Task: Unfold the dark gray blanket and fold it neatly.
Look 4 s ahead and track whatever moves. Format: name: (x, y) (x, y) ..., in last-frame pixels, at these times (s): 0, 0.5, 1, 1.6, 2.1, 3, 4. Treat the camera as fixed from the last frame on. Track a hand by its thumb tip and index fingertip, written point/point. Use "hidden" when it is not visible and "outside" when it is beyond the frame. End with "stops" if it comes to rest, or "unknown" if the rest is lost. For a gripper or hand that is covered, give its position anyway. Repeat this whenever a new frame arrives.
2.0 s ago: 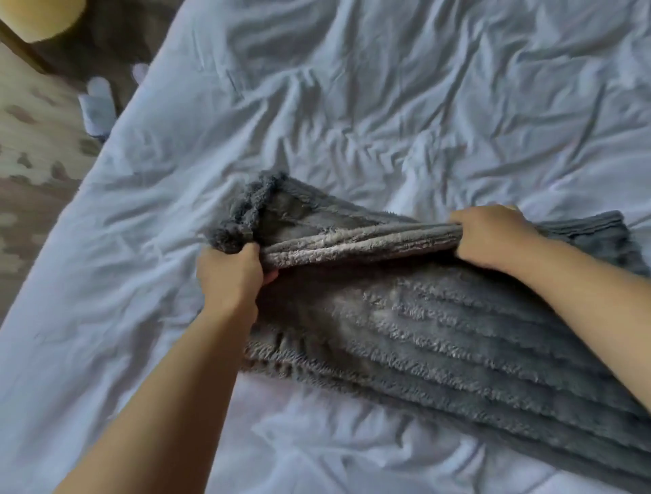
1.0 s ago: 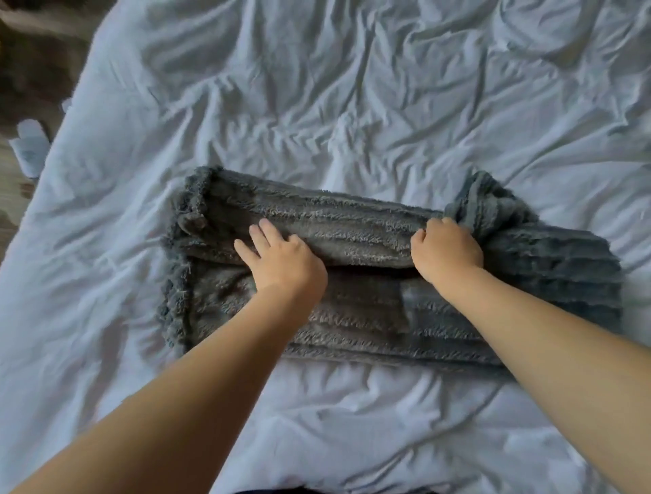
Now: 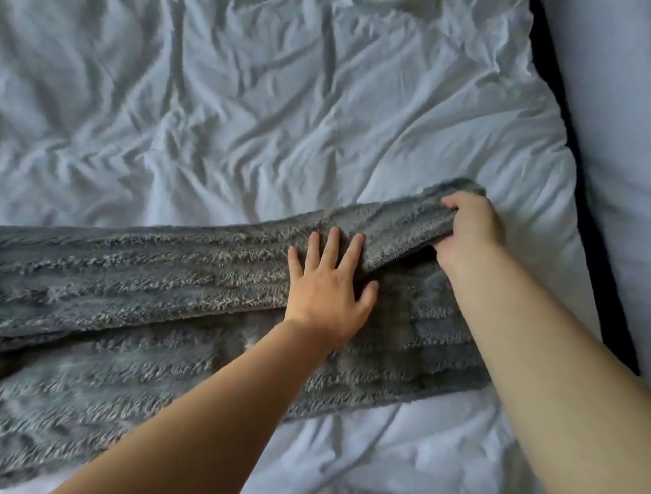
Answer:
dark gray ribbed fleece blanket: (193, 326) (221, 338) (186, 333) (202, 340) (155, 341) (229, 365) (225, 340)
left hand: (370, 276)/(357, 226) (362, 304)/(371, 269) (297, 270)/(282, 234) outside outside outside (389, 323)/(386, 273)
right hand: (434, 204)/(437, 205) (472, 288)/(482, 286) (354, 290)/(346, 245) (58, 280)/(77, 237) (18, 317)/(27, 266) (120, 288)/(148, 241) (472, 257)/(490, 260)

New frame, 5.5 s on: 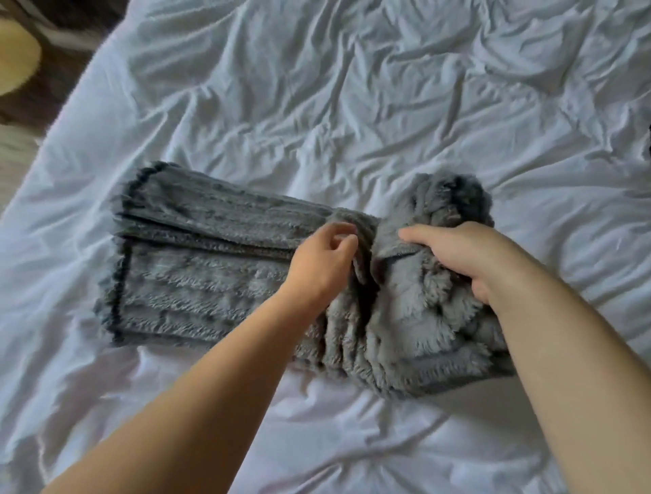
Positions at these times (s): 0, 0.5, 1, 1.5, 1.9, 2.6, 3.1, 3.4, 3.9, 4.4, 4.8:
dark gray ribbed fleece blanket: (320, 285) (311, 271) (330, 277) (273, 268) (264, 265) (266, 271) (271, 276) (257, 275) (173, 254) (120, 245) (124, 248)
left hand: (351, 235)/(359, 227) (372, 243)/(367, 291) (324, 245)/(336, 250) (281, 183)/(287, 195) (359, 241)/(308, 196) (344, 244)/(313, 204) (332, 256)/(332, 219) (275, 248)/(265, 214) (107, 249)/(130, 243) (16, 230)/(54, 237) (32, 280)/(38, 260)
right hand: (396, 224)/(417, 238) (452, 213)/(425, 229) (457, 238)/(431, 241) (341, 228)/(326, 227) (352, 270)/(340, 250) (352, 265)/(409, 244) (387, 273)/(370, 277) (328, 287)/(332, 254) (104, 247)/(178, 182) (89, 207)/(83, 192) (84, 199)/(70, 177)

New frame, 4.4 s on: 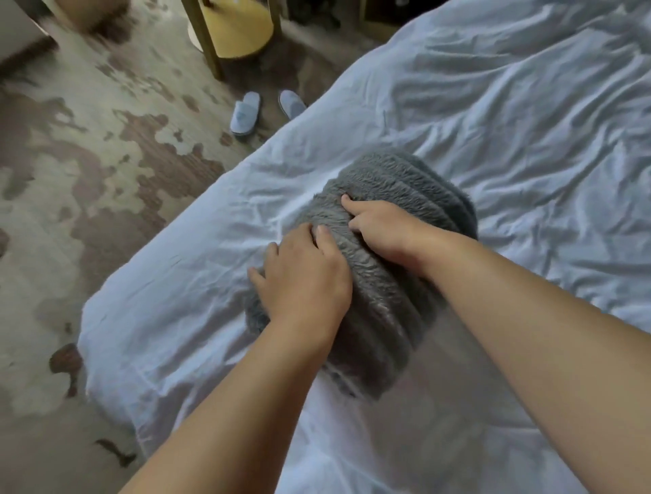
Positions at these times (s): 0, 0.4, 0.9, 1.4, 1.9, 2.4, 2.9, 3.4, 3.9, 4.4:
dark gray ribbed fleece blanket: (366, 270) (358, 269) (350, 266) (344, 257) (344, 261) (344, 262) (349, 264) (361, 257) (362, 262) (355, 263)
left hand: (313, 226)/(319, 236) (278, 264)/(274, 239) (283, 257)/(281, 247) (283, 256)/(282, 256) (285, 253)/(279, 257) (270, 215)/(276, 213) (347, 174)/(340, 156) (352, 215)/(338, 196) (355, 210)/(341, 187) (354, 209)/(343, 186)
right hand: (356, 221)/(343, 199) (358, 213)/(344, 183) (347, 214)/(339, 192) (338, 221)/(334, 197) (335, 217)/(332, 198) (336, 190)/(332, 168) (429, 212)/(452, 228) (409, 243)/(430, 253) (412, 237)/(432, 247) (416, 236)/(438, 246)

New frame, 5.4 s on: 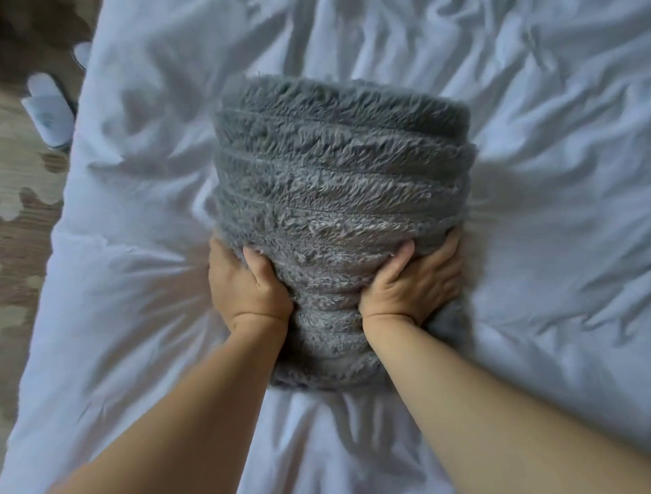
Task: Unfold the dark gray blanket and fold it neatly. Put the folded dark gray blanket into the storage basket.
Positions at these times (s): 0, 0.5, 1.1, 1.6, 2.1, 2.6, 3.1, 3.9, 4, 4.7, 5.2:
dark gray ribbed fleece blanket: (341, 234) (340, 238) (339, 242) (364, 242) hidden hidden hidden hidden hidden hidden hidden

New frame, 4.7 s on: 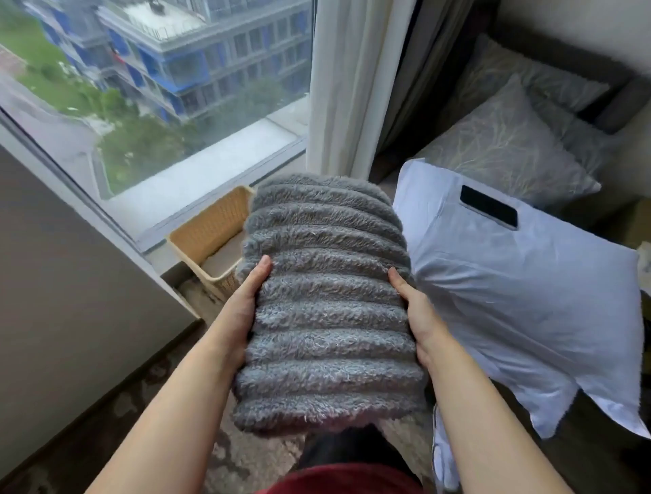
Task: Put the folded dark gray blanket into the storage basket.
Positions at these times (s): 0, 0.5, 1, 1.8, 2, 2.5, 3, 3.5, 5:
dark gray ribbed fleece blanket: (328, 306) (244, 175) (219, 86) (218, 138) (226, 156) (234, 184) (231, 235) (236, 249) (234, 261)
left hand: (276, 260)/(296, 265) (190, 137)/(206, 161) (168, 53)/(196, 74) (198, 166)/(210, 171) (214, 189)/(226, 185) (223, 200)/(234, 216) (226, 244)/(233, 251) (242, 267)/(252, 272) (225, 270)/(220, 282)
right hand: (388, 263)/(386, 272) (276, 124)/(286, 155) (237, 42)/(257, 77) (182, 111)/(190, 128) (192, 136)/(196, 146) (200, 169)/(208, 188) (212, 230)/(220, 235) (216, 238)/(210, 236) (227, 264)/(215, 267)

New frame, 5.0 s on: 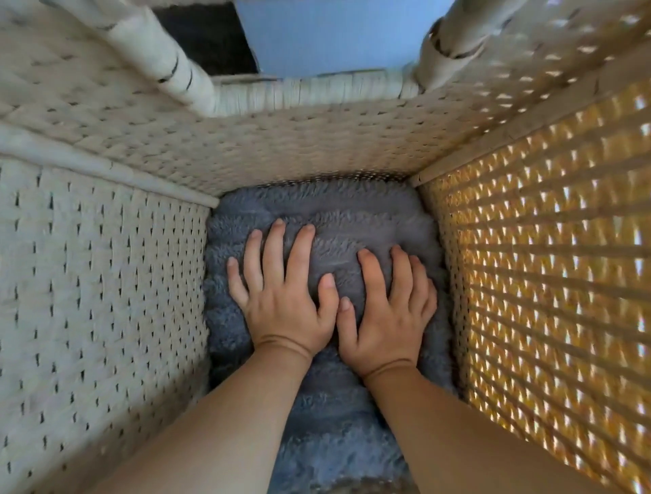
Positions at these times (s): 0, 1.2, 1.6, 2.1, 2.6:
dark gray ribbed fleece blanket: (331, 321) (327, 371) (325, 333) (330, 321) (331, 317)
left hand: (323, 267)/(302, 225) outside/(261, 354) (367, 452)/(267, 322) (299, 386)/(279, 308) (355, 417)/(280, 313)
right hand: (345, 290)/(368, 247) (338, 318)/(354, 193) (339, 293)/(346, 195) (349, 270)/(339, 189) (344, 279)/(349, 180)

